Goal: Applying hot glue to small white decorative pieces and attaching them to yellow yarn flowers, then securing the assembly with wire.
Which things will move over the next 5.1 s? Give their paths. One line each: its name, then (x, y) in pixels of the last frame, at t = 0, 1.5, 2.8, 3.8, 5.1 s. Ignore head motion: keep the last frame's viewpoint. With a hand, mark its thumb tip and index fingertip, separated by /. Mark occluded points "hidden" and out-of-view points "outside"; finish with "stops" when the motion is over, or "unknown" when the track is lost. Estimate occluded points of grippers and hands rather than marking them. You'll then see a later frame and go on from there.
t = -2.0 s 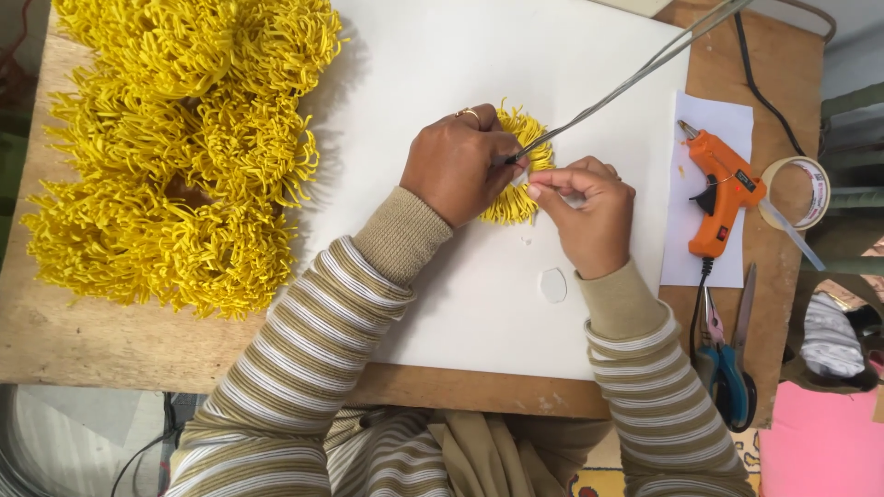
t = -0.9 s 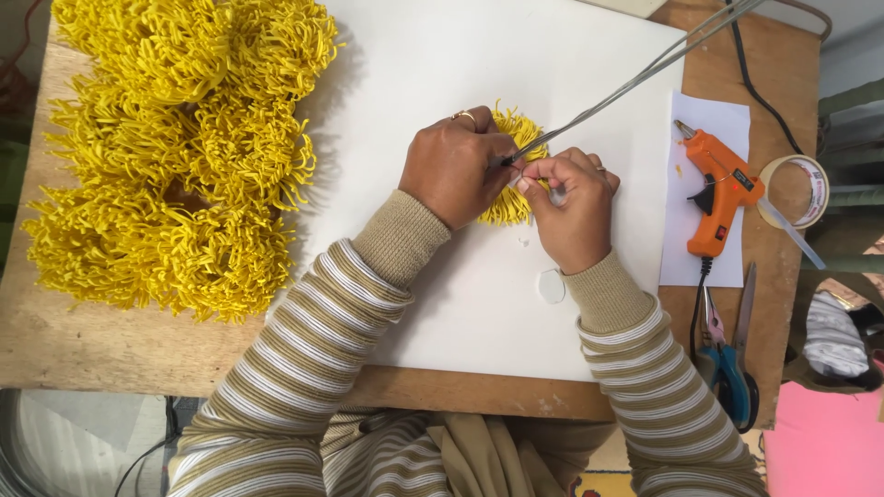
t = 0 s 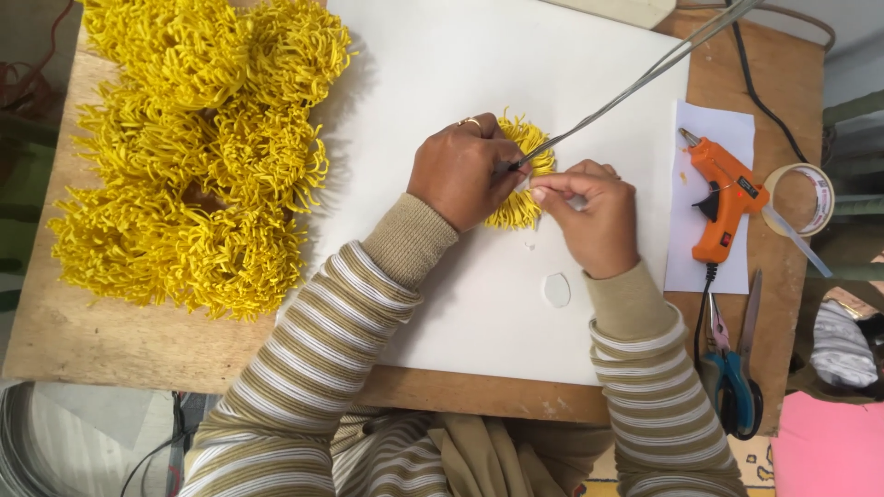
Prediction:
left hand: (515, 175)/(519, 159) (513, 175)/(519, 158) (491, 167)/(506, 161) stops
right hand: (534, 194)/(533, 185) (525, 185)/(529, 180) (526, 182)/(527, 174) (526, 184)/(533, 170) (532, 181)/(546, 169)

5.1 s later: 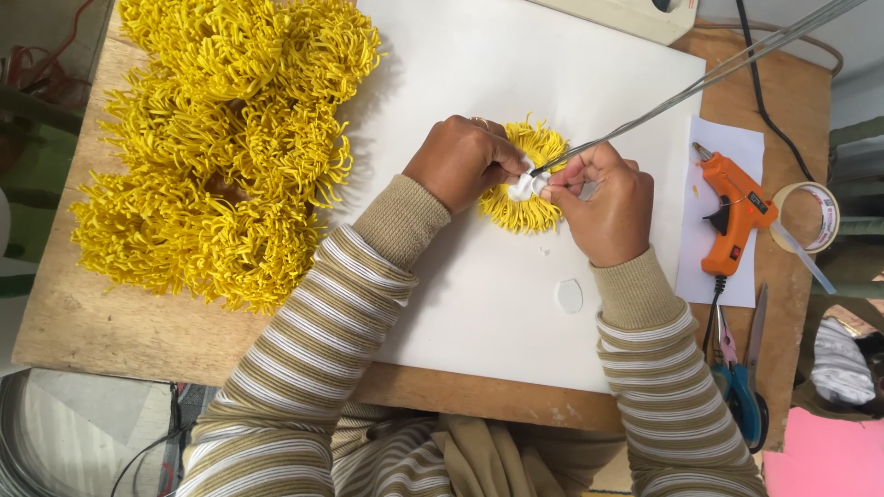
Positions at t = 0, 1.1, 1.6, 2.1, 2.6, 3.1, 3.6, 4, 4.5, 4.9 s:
right hand: (550, 190)/(565, 178) (540, 180)/(569, 179) (538, 179)/(574, 182) (535, 180)/(572, 185) stops

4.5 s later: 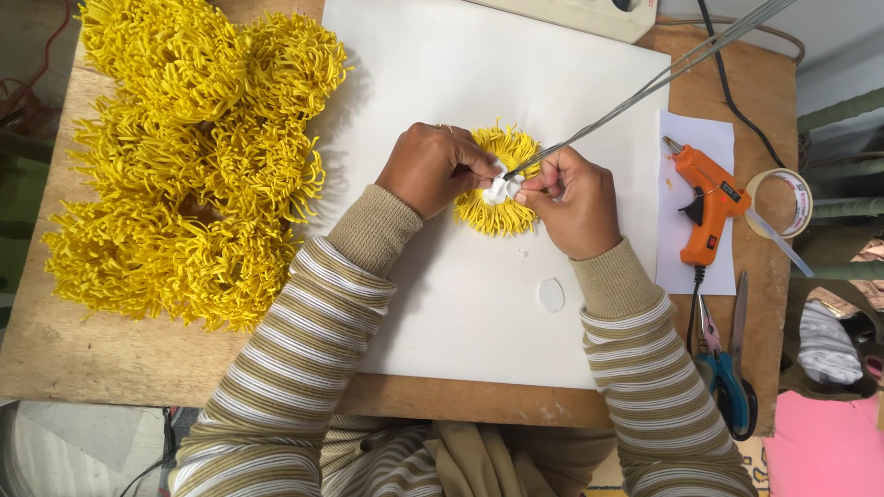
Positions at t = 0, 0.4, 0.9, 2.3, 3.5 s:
yellow yarn flower with white base and wire stem: (500, 181) (500, 181) (498, 181) (517, 191) (517, 191)
left hand: (489, 175)/(496, 168) (490, 177)/(496, 167) (491, 176)/(496, 167) (495, 206)/(525, 180) (509, 216)/(525, 174)
right hand: (523, 191)/(546, 190) (522, 190)/(549, 190) (508, 187)/(541, 190) (678, 263)/(666, 269) (703, 222)/(713, 240)

